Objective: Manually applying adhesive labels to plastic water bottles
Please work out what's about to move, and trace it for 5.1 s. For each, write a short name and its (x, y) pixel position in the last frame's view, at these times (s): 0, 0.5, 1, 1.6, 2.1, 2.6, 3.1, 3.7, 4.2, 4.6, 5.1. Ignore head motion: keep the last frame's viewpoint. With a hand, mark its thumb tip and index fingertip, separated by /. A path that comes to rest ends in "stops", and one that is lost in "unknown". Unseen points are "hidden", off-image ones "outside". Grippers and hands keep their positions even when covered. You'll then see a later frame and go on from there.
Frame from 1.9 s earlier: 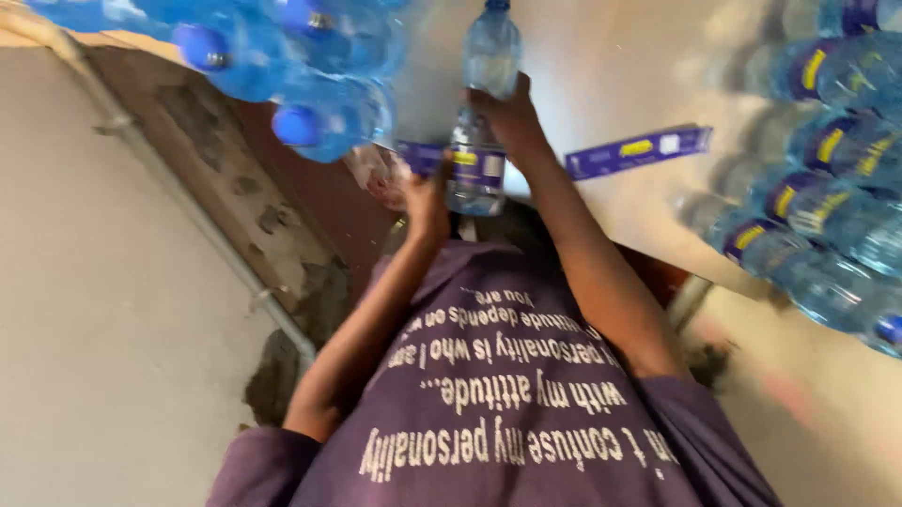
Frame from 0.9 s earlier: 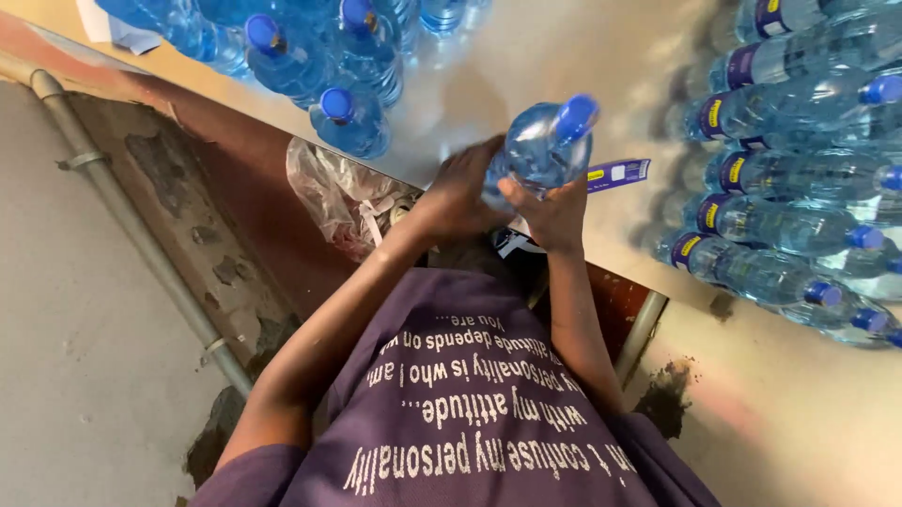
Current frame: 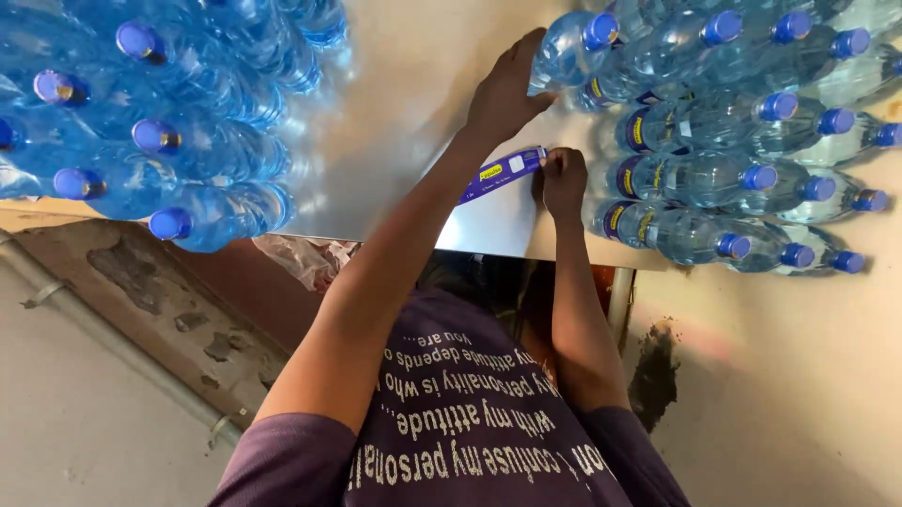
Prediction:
clear water bottle with blue cap: (564, 54) (532, 70) stops
purple adhesive label: (493, 175) (487, 174) (417, 210) (411, 222) (356, 274) (383, 268) (395, 216) (384, 245) (405, 231) (592, 251) (414, 297)
white label backing strip: hidden hidden hidden hidden hidden hidden hidden hidden (349, 250) (405, 268) hidden
left hand: (555, 97)/(542, 32) (492, 144)/(495, 124) (422, 182)/(422, 153) (402, 221)/(405, 209) (331, 220)/(380, 212) (372, 188)/(404, 192) (357, 192)/(415, 156) (380, 265)/(380, 212) (322, 229)/(319, 226) (355, 263)/(354, 254) (423, 310)/(428, 298)
right hand: (547, 154)/(549, 169) (556, 175)/(542, 176) (456, 199)/(452, 190) (405, 229)/(419, 234) outside outside (407, 217)/(417, 199) (374, 253)/(381, 256) (424, 243)/(430, 234) (649, 272)/(665, 253) (433, 280)/(435, 283)

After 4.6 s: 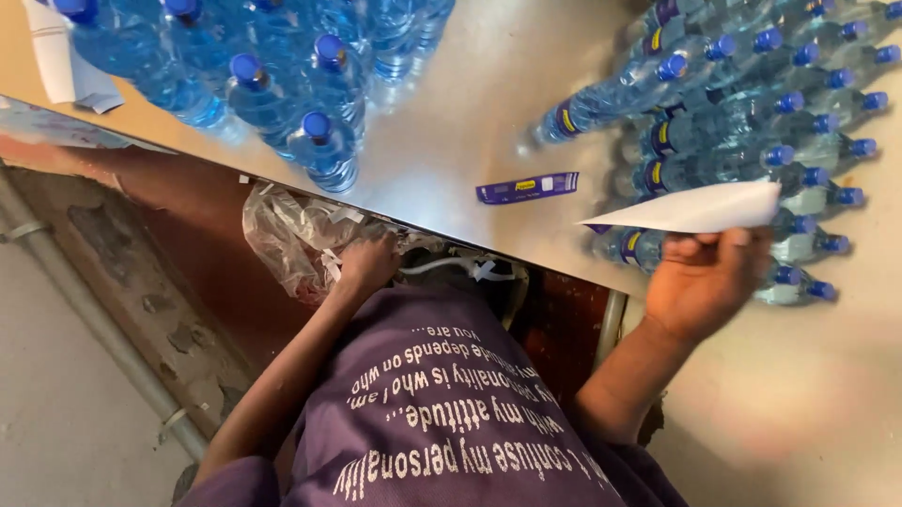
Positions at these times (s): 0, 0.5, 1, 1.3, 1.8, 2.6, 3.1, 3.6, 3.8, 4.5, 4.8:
clear water bottle with blue cap: (324, 149) (324, 149) (324, 149) (324, 149) (324, 149) (440, 154) (447, 145) (449, 151) (449, 151) (442, 158) (436, 152)
purple adhesive label: (691, 210) (531, 232) (465, 201) (279, 219) (411, 207) (529, 222) (438, 162) (440, 184) (451, 172) (443, 172) (436, 167)
left hand: (391, 251)/(389, 244) (558, 231)/(556, 227) (449, 171)/(446, 173) (202, 183)/(190, 188) (466, 283)/(445, 220) (466, 172)/(421, 154) (440, 182)/(416, 174) (418, 185)/(418, 187) (425, 174)/(419, 181) (418, 175)/(414, 184) (402, 171)/(400, 187)
right hand: (734, 231)/(742, 221) (552, 219)/(546, 227) (547, 196)/(525, 193) (470, 265)/(471, 271) (447, 249)/(446, 241) (550, 222)/(554, 221) (474, 182)/(476, 183) (471, 221)/(464, 227) (478, 203)/(465, 213) (468, 201)/(459, 209) (455, 178)/(446, 186)

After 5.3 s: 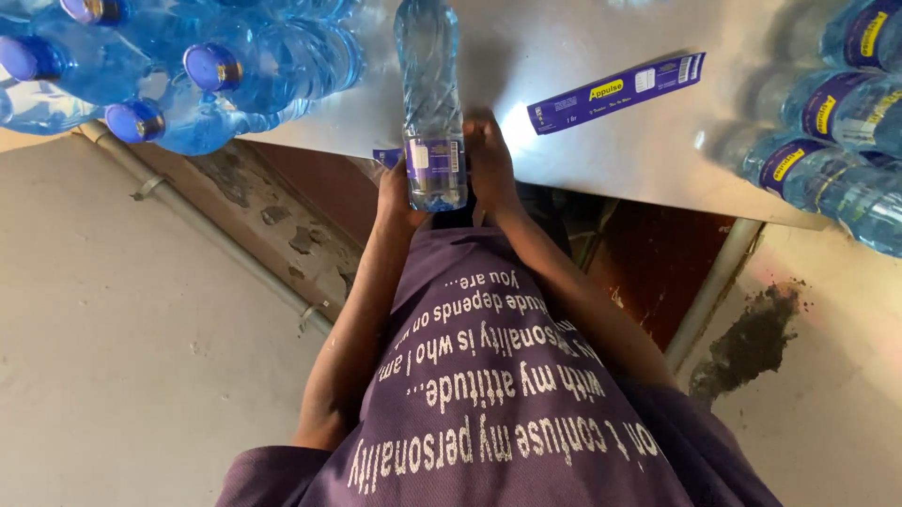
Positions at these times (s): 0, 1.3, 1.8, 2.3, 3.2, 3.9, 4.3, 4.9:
clear water bottle with blue cap: (431, 99) (543, 131) outside outside outside stops
purple adhesive label: (430, 156) hidden hidden hidden outside stops
purple adhesive label: (615, 93) (615, 93) (606, 89) (636, 115) (514, 196) (469, 205) (479, 220) (458, 200)
left hand: (406, 152)/(421, 165) (559, 160)/(548, 81) unknown
right hand: (467, 110)/(461, 127) (518, 164)/(579, 82) (667, 68)/(695, 62) (739, 91)/(722, 78) (546, 181)/(546, 173) (481, 227)/(482, 210) (488, 219)/(497, 207) (496, 224)/(491, 207)

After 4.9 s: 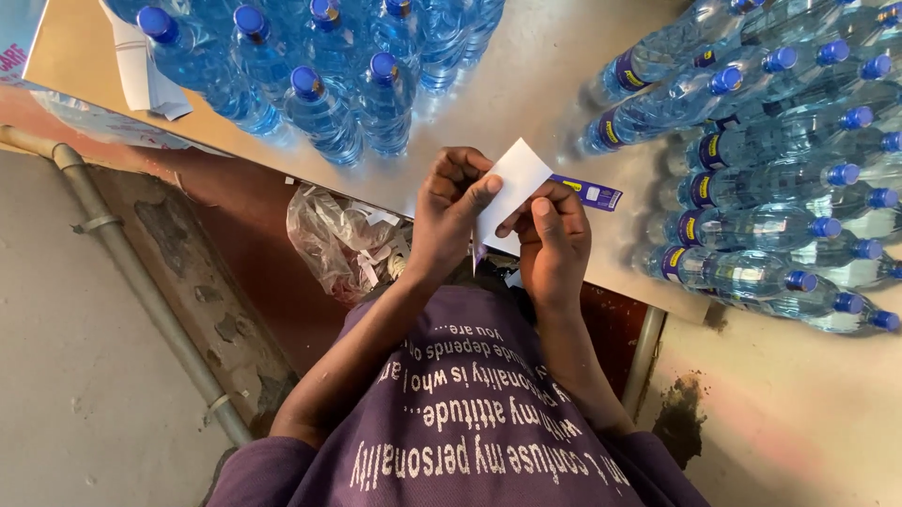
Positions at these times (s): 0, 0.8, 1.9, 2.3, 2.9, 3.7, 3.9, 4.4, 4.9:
purple adhesive label: (507, 190) (515, 231) (533, 257) (501, 274) (429, 211) (473, 230) (474, 232) (498, 233) (499, 228)
left hand: (497, 182)/(487, 166) (513, 198)/(514, 192) (558, 240)/(558, 228) (498, 221)/(502, 213) (469, 209)/(433, 138) (480, 212)/(489, 204) (475, 209)/(486, 203) (469, 203)/(484, 205) (485, 204)/(488, 195)
right hand: (537, 203)/(527, 200) (520, 203)/(527, 221) (573, 247)/(556, 235) (559, 234)/(543, 237) (458, 243)/(472, 196) (493, 210)/(497, 201) (493, 211)/(495, 199) (493, 209)/(491, 203) (497, 223)/(504, 207)

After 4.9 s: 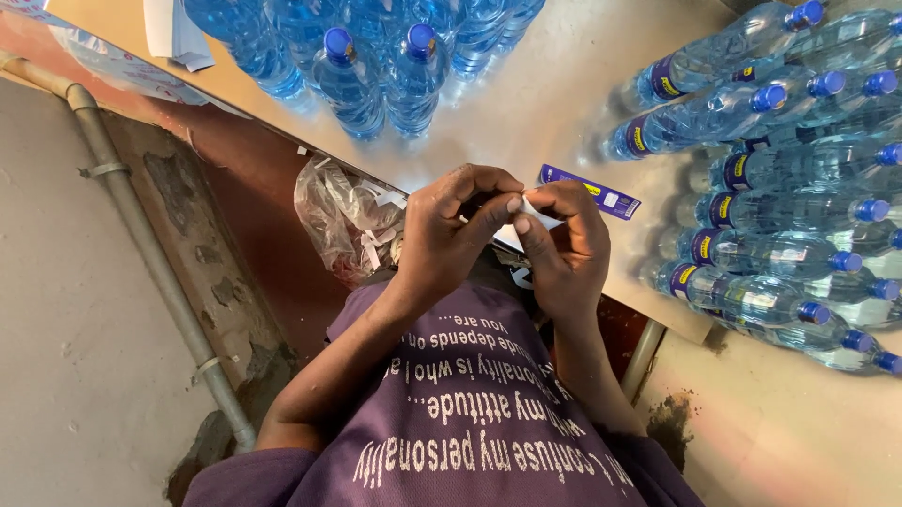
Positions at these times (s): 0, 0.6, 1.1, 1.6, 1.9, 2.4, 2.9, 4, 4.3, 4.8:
clear water bottle with blue cap: (416, 82) (416, 82) (416, 82) (416, 82) (416, 82) (416, 82) (416, 82) (437, 87) (478, 175) (492, 171)
purple adhesive label: (527, 218) (529, 222) (525, 228) (572, 205) (744, 201) (455, 181) (485, 210) (525, 237) (492, 203) (464, 224)
white label backing strip: hidden hidden hidden (431, 179) (315, 280) hidden hidden hidden hidden hidden
left hand: (514, 192)/(518, 183) (533, 211)/(529, 196) (524, 213)/(526, 208) (365, 158)/(380, 163) (293, 246)/(266, 219) (476, 186)/(489, 177) (475, 202)/(480, 189) (461, 120)/(420, 88) (504, 180)/(473, 165) (464, 212)/(458, 209)
right hand: (522, 214)/(531, 199) (549, 205)/(539, 201) (545, 213)/(551, 206) (681, 197)/(635, 190) (765, 254)/(744, 223) (511, 273)/(501, 233) (539, 227)/(554, 191) (591, 230)/(588, 228) (539, 216)/(542, 223) (509, 232)/(508, 252)

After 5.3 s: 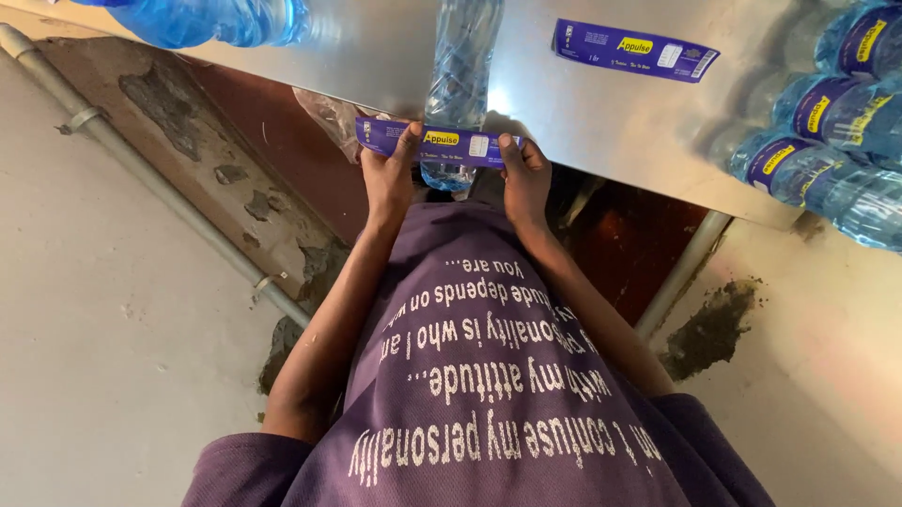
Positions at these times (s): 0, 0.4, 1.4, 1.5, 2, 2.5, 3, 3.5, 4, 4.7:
clear water bottle with blue cap: (459, 73) (461, 75) (415, 81) (412, 84) (422, 92) (503, 78) (637, 65) outside outside outside
purple adhesive label: (440, 141) (441, 138) (411, 141) (409, 140) (420, 145) (449, 155) hidden hidden hidden hidden
purple adhesive label: (634, 51) (634, 51) (634, 51) (634, 51) (634, 51) (634, 51) (634, 51) (607, 51) (642, 88) (563, 159)
left hand: (424, 124)/(421, 128) (421, 117)/(418, 127) (389, 136)/(404, 137) (382, 133)/(396, 140) (391, 130)/(385, 117) (451, 182)/(414, 112) (576, 89)/outside outside outside (601, 127)/(590, 80)
right hand: (501, 133)/(504, 166) (496, 122)/(497, 159) (424, 177)/(431, 137) (435, 192)/(436, 165) (430, 62)/(417, 59) (464, 106)/(525, 12) (554, 92)/outside (670, 57)/(688, 61) (732, 110)/(727, 102) (635, 165)/(619, 160)

